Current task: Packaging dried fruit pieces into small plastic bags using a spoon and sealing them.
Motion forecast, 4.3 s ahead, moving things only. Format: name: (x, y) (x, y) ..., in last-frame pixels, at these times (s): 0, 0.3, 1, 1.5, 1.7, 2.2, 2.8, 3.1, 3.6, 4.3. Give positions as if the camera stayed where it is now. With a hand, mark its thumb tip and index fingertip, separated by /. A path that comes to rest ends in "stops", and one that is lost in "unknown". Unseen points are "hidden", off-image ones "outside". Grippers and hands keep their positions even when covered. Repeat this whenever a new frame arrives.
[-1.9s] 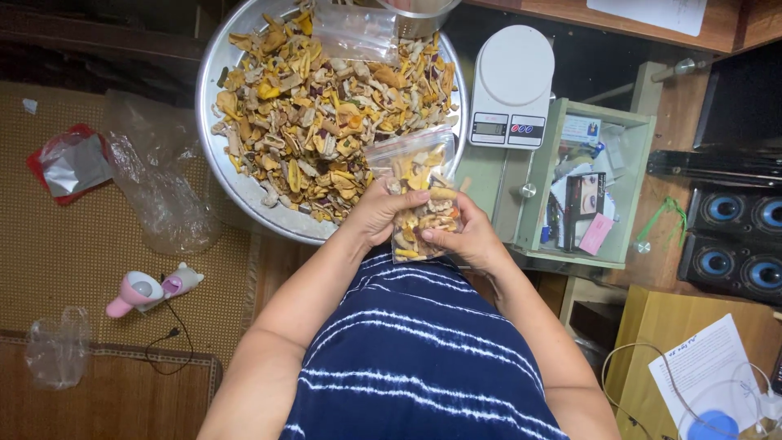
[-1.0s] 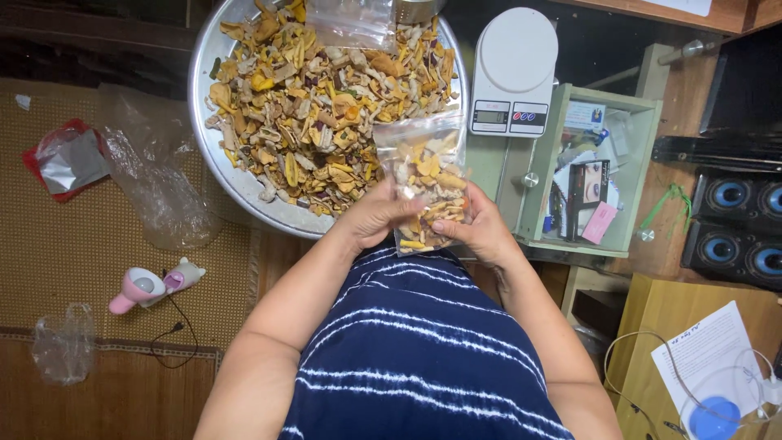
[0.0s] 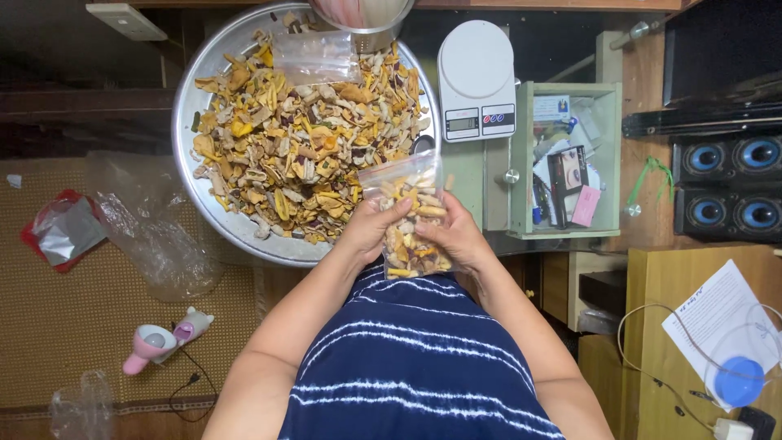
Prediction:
filled zip bag of dried fruit: (409, 216) (410, 206) (515, 170) (547, 61) (537, 61) (532, 63) (553, 48) (541, 43) stops
small orange fruit piece: hidden hidden (425, 216) (425, 216) (425, 216) (425, 216) (425, 216) (425, 216) (410, 250) hidden
left hand: (409, 201)/(410, 196) (409, 188)/(411, 182) (418, 168)/(430, 167) (388, 206)/(399, 199) (391, 209)/(401, 202) (404, 207)/(410, 203) (405, 244)/(394, 241) (413, 242)/(395, 229) (385, 244)/(391, 249) (337, 146)/(340, 147)
right hand: (412, 230)/(424, 191) (431, 226)/(436, 198) (542, 165)/(533, 163) (566, 64)/(562, 58) (552, 71)/(550, 61) (526, 86)/(547, 59) (536, 90)/(556, 58) (463, 200)/(457, 186) (413, 243)/(415, 236) (422, 220)/(425, 214)

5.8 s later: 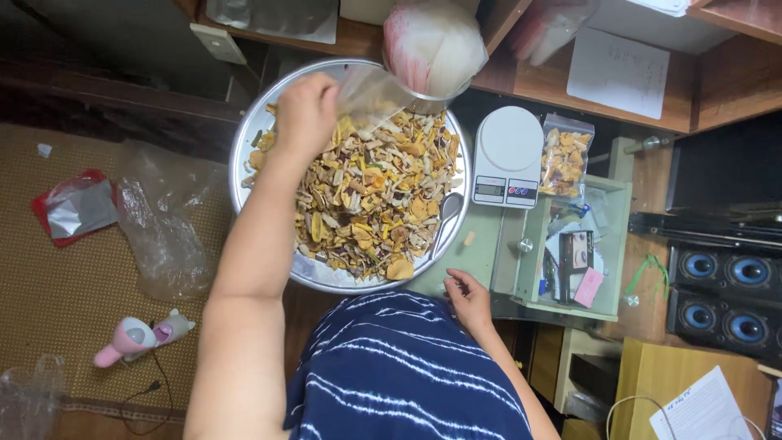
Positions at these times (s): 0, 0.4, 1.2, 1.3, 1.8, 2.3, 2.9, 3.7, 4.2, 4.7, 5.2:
small clear zip bag: (370, 98) (296, 243) (403, 302) (401, 304) (405, 300) (391, 312) (395, 315) (388, 318) (397, 314) (380, 314) (378, 313)
metal spoon: (446, 219) (446, 219) (446, 219) (446, 219) (446, 219) (446, 219) (446, 219) (446, 219) (446, 219) (462, 228) (459, 224)
large yellow fruit chip: (400, 269) (400, 269) (400, 269) (400, 269) (400, 269) (400, 269) (410, 267) (424, 263) (405, 295) (377, 307) (374, 307)
small tan fruit stick: (469, 238) (469, 238) (469, 238) (469, 238) (469, 238) (486, 246) hidden hidden hidden hidden hidden
left hand: (335, 90)/(337, 92) (319, 251)/(316, 253) (393, 315)/(386, 311) (397, 313)/(389, 286) (397, 307)/(415, 297) (377, 292)/(391, 284) (383, 293)/(397, 283) (366, 305)/(378, 288) (379, 298)/(390, 281) (359, 302)/(372, 284) (353, 305)/(364, 287)
right hand: (446, 283)/(447, 272) (428, 285)/(426, 270) (429, 301)/(421, 294) (420, 306)/(411, 298) (433, 290)/(431, 274) (475, 252)/(483, 237) (408, 304)/(406, 286) (429, 273)/(427, 263) (415, 310)/(405, 291) (461, 255)/(451, 248) (452, 255)/(445, 249)

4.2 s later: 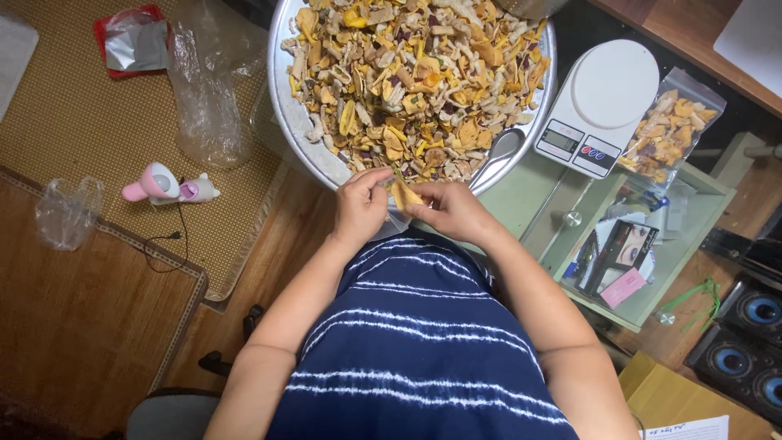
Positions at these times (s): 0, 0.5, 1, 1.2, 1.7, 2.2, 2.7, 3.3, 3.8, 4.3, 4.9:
small clear zip bag: (391, 215) (371, 205) (371, 206) (375, 207) (376, 210) (379, 214) (384, 214) (389, 211) (408, 199) (401, 201) (380, 209)
metal spoon: (497, 153) (498, 153) (496, 150) (496, 148) (502, 149) (500, 149) (488, 174) (485, 168) (480, 172) (484, 163) (504, 163)
large yellow fruit chip: (404, 196) (370, 195) (368, 197) (371, 197) (375, 201) (377, 205) (382, 205) (385, 201) (403, 194) (398, 192) hidden
left hand: (375, 188)/(393, 173) (351, 181)/(370, 166) (345, 185)/(362, 170) (350, 186)/(368, 170) (355, 189)/(374, 171) (359, 192)/(378, 175) (366, 192)/(384, 173) (369, 190)/(388, 174) (391, 180)/(403, 160) (381, 177)/(393, 156) (359, 184)/(370, 162)
right hand: (410, 213)/(406, 191) (486, 181)/(477, 170) (475, 180)/(470, 171) (473, 180)/(464, 173) (470, 177)/(465, 172) (509, 144)/(513, 140) (501, 176)/(500, 173) (501, 168)/(498, 163) (502, 169)/(499, 164) (505, 177)/(500, 167) (526, 168)/(520, 163)

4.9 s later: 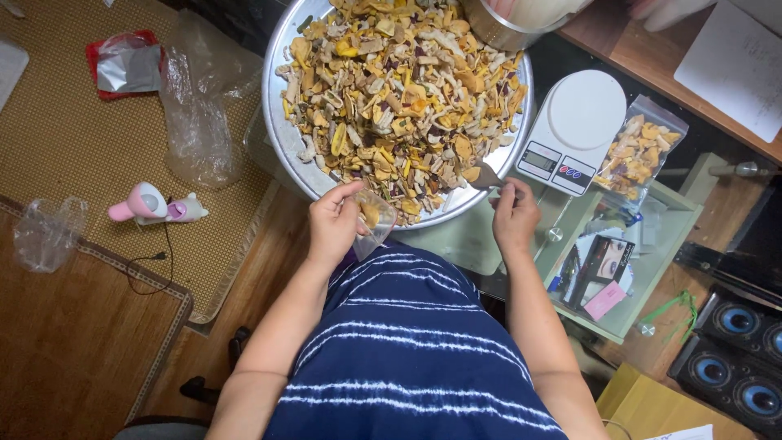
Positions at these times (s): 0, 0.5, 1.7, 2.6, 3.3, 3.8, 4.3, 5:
small clear zip bag: (373, 224) (386, 223) (386, 217) (378, 220) (405, 208) (401, 215) (364, 208) (382, 215)
metal spoon: (491, 182) (465, 189) (489, 195) (457, 187) (489, 175) (413, 194) (517, 167) (464, 184)
left hand: (353, 200)/(364, 179) (370, 200)/(382, 182) (368, 192)/(377, 173) (359, 194)/(368, 176) (392, 182)/(402, 166) (389, 184)/(400, 170) (339, 186)/(346, 168) (362, 192)/(369, 173)
right hand: (512, 187)/(506, 182) (494, 191)/(485, 186) (509, 194)/(502, 192) (485, 179)/(477, 179) (514, 167)/(503, 166) (427, 207)/(419, 198) (536, 170)/(533, 159) (491, 180)/(483, 176)

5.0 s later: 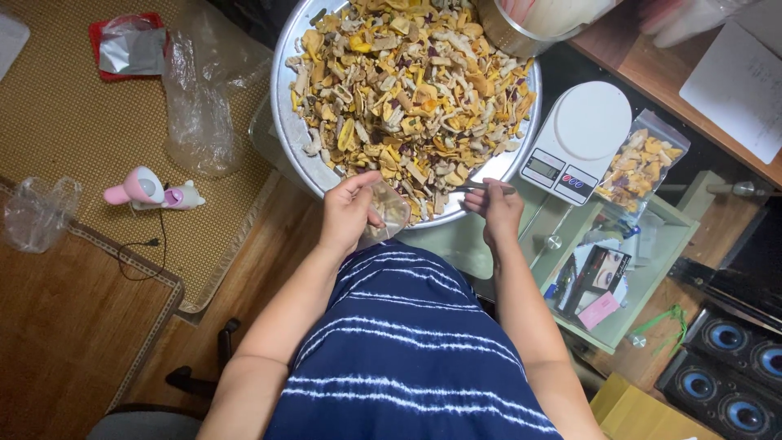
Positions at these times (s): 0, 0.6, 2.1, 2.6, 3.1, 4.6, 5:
small clear zip bag: (385, 214) (409, 206) (389, 212) (392, 213) (405, 207) (361, 204) (350, 195)
metal spoon: (467, 187) (488, 180) (489, 179) (464, 189) (489, 183) (497, 173) (477, 175)
left hand: (367, 190)/(374, 171) (399, 179)/(406, 166) (369, 184)/(377, 171) (374, 187)/(380, 171) (391, 180)/(396, 167) (326, 169)/(341, 153) (324, 165)/(338, 151)
right hand: (494, 184)/(486, 180) (518, 180)/(506, 174) (502, 185)/(500, 179) (489, 187)/(481, 183) (513, 182)/(502, 177) (508, 180)/(509, 173) (495, 179)/(491, 175)

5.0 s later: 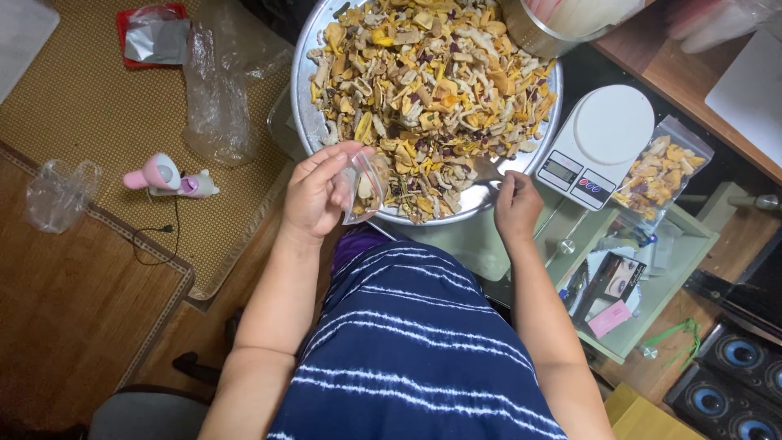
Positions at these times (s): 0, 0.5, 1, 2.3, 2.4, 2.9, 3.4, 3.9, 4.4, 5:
small clear zip bag: (364, 187) (378, 193) (397, 197) (383, 187) (383, 186) (387, 191) (392, 197) (410, 199) (381, 189) (368, 184)
metal spoon: (491, 174) (480, 180) (502, 181) (437, 228) (435, 222) (450, 209) (477, 185) (476, 185) (498, 191) (479, 212)
left hand: (340, 155)/(354, 142) (358, 161)/(368, 149) (378, 165)/(386, 150) (359, 159)/(367, 144) (360, 160)/(368, 145) (364, 163)/(372, 148) (371, 167)/(380, 154) (392, 170)/(402, 156) (356, 152)/(371, 137) (334, 151)/(347, 142)
right hand: (509, 179)/(505, 175) (507, 180)/(498, 177) (537, 184)/(525, 178) (466, 217)/(461, 220) (464, 215)/(458, 217) (479, 203)/(471, 202) (511, 184)/(500, 180) (516, 180)/(502, 176) (545, 199)/(529, 192) (509, 200)/(505, 202)

